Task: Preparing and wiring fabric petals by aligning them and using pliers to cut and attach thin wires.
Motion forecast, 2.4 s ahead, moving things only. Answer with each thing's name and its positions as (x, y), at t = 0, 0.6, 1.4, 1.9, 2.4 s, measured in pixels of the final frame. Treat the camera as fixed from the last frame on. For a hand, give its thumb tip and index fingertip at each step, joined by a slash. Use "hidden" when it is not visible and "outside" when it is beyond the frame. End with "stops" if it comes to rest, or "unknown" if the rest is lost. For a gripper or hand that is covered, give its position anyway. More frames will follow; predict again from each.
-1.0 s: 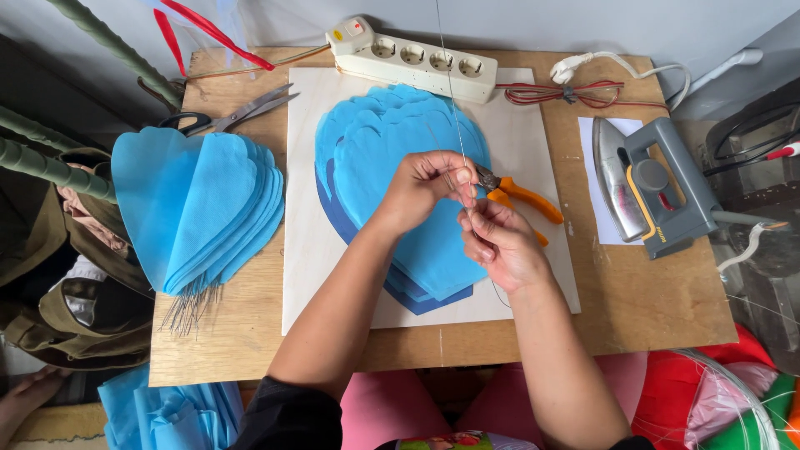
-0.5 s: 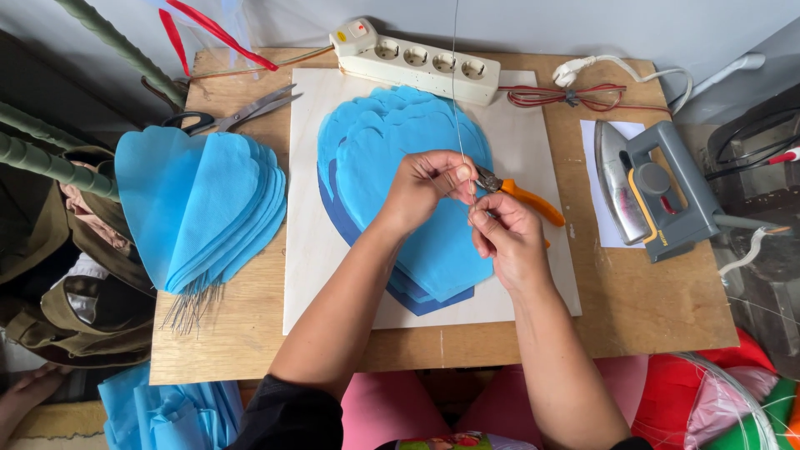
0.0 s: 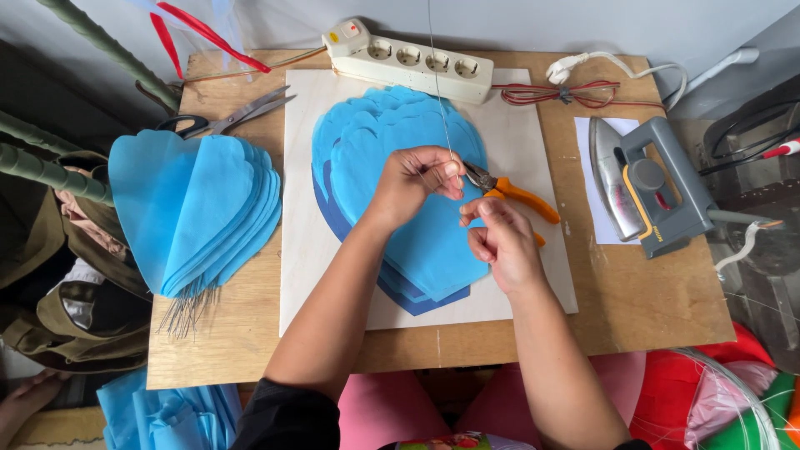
thin silver wire: (449, 150) (452, 153) (458, 165) (442, 189) (423, 201)
left hand: (457, 165)/(463, 168) (457, 167)/(464, 171) (461, 176)/(466, 177) (440, 158)/(445, 149) (406, 129)/(418, 129)
right hand: (485, 202)/(467, 211) (464, 206)/(460, 224) (465, 213)/(461, 232) (449, 241)/(445, 270) (437, 267)/(438, 295)

